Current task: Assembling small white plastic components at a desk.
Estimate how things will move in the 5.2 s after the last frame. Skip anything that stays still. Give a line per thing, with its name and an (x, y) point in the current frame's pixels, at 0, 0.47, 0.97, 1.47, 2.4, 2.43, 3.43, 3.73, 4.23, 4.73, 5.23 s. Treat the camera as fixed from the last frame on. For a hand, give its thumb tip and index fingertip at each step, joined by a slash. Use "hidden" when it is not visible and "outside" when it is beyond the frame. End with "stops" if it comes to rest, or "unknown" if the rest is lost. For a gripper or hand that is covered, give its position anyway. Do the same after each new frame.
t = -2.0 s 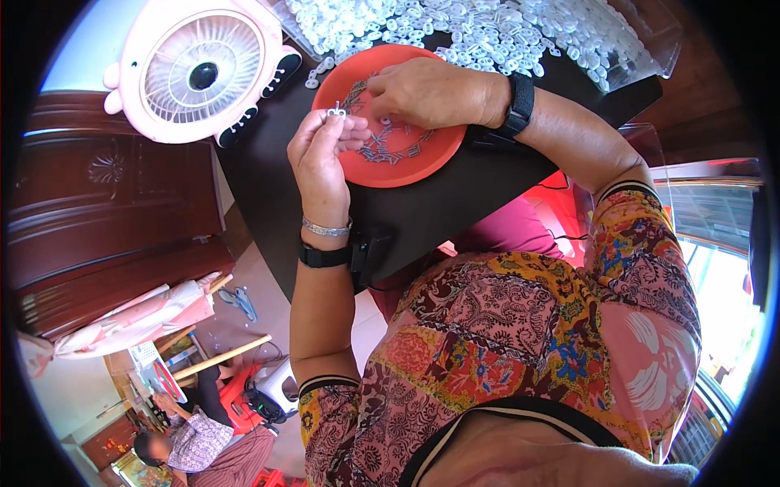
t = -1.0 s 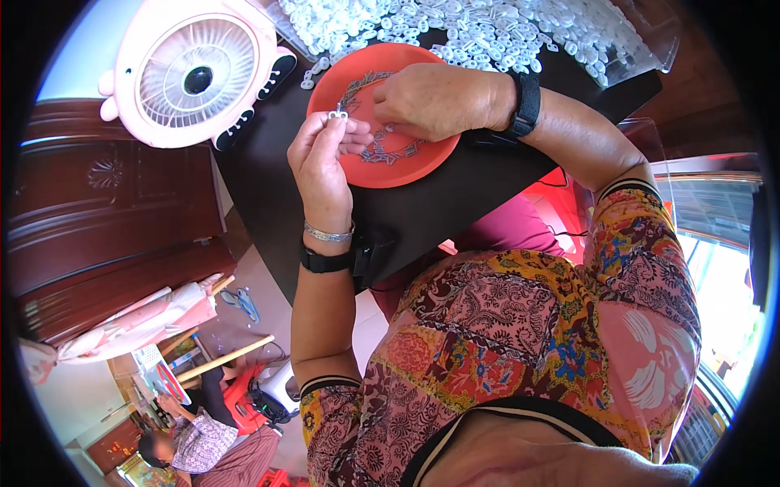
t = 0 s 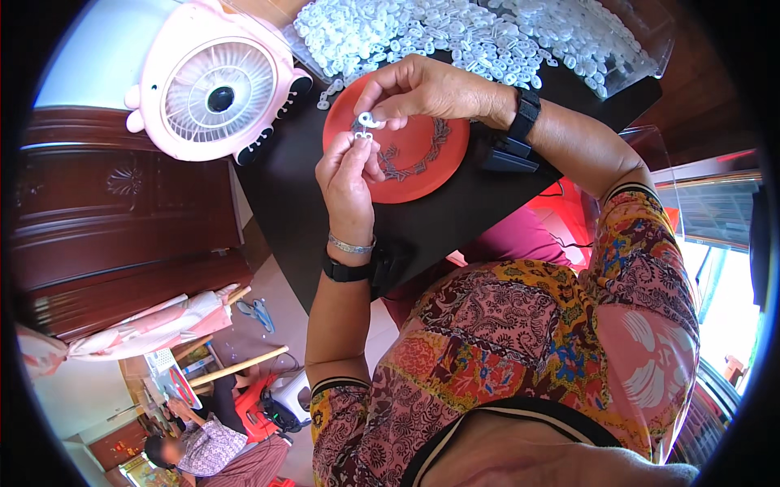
left hand: (361, 139)/(376, 146) (360, 140)/(374, 148) (365, 141)/(380, 151) (367, 141)/(382, 152) (357, 136)/(377, 133) (358, 136)/(378, 134) (359, 142)/(380, 144) (366, 140)/(381, 147) (338, 138)/(350, 144) stops
right hand: (375, 120)/(359, 118) (376, 118)/(358, 116) (376, 121)/(360, 119) (378, 136)/(364, 129) (383, 153)/(360, 129) (384, 153)/(361, 130) (383, 141)/(370, 121) (395, 40)/(384, 17) outside (432, 77)/(426, 74) (456, 92)/(455, 82)

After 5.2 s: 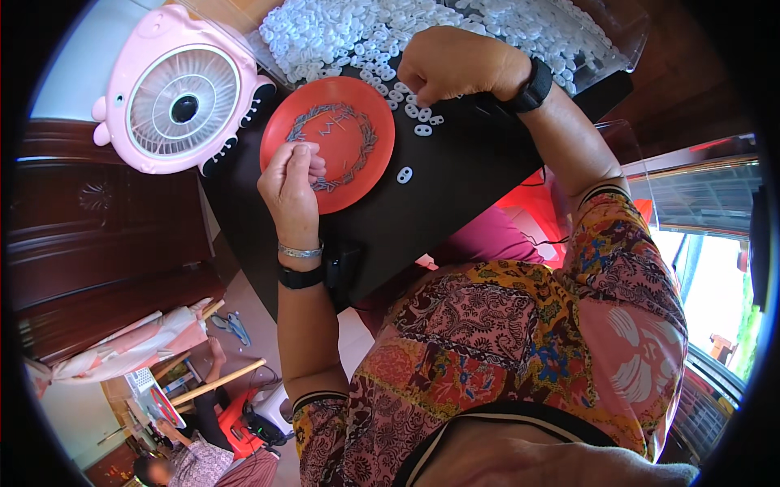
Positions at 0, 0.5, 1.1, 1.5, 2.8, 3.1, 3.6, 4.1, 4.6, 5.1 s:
white two-hole plastic piece: hidden hidden hidden (339, 142) hidden (260, 171) (294, 124) (306, 125) (329, 139) (337, 141)
left hand: (300, 145)/(316, 147) (299, 139)/(312, 143) (291, 130)/(310, 129) (332, 142)/(351, 144) (274, 182)/(293, 183) (253, 172)/(272, 172) (286, 126)/(304, 130) (302, 130)/(323, 135) (325, 143)/(345, 149) (333, 148)/(351, 157)
right hand: (427, 95)/(425, 85) (421, 119)/(420, 109) (307, 127)/(303, 117) (358, 143)/(345, 135) (291, 186)/(287, 176) (306, 166)/(292, 162) (358, 131)/(359, 128) (372, 124)/(368, 116) (338, 123)/(339, 130) (338, 126)/(342, 133)

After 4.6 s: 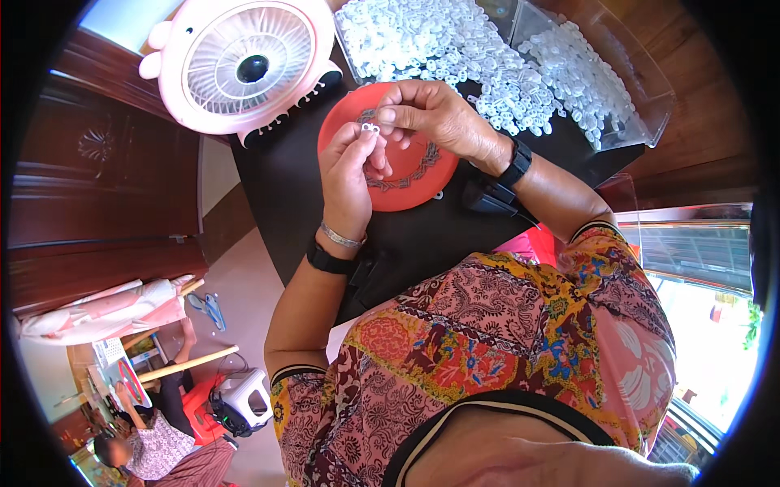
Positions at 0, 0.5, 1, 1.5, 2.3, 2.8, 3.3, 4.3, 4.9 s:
left hand: (365, 131)/(382, 141) (371, 137)/(385, 149) (371, 137)/(384, 150) (377, 140)/(388, 148) (400, 123)/(408, 133) (380, 134)/(391, 145) (376, 140)/(387, 154) (372, 139)/(384, 151) (350, 133)/(369, 143)
right hand: (383, 114)/(379, 122) (381, 117)/(382, 125) (381, 121)/(381, 130) (383, 128)/(380, 131) (417, 99)/(415, 105) (392, 117)/(386, 120) (389, 122)/(390, 121) (461, 112)/(465, 106) (385, 139)/(369, 128)

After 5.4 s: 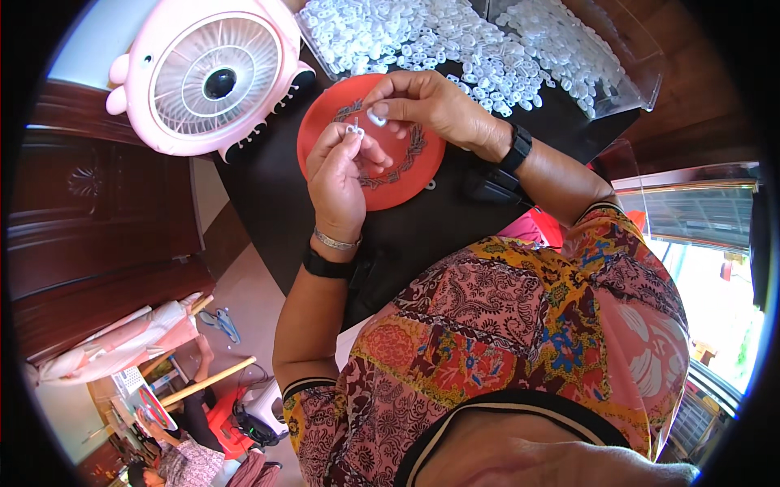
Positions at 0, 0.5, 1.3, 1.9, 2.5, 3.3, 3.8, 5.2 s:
white two-hole plastic piece: (355, 130) (364, 135) (368, 137) (367, 135) (372, 141) hidden hidden (385, 156)
white oval plastic cover: (375, 117) (372, 119) (368, 131) (366, 131) (374, 139) hidden hidden (385, 152)
left hand: (349, 133)/(365, 144) (361, 138)/(369, 156) (366, 140)/(375, 154) (359, 137)/(379, 143) (358, 133)/(380, 141) (358, 140)/(385, 148) (360, 136)/(386, 144) (366, 150)/(379, 159)
right hand: (377, 112)/(365, 112) (380, 117)/(365, 113) (378, 133)/(362, 126) (379, 149)/(357, 128) (377, 154)/(360, 133) (380, 159)/(374, 143) (383, 156)/(373, 137) (390, 174)/(376, 142)

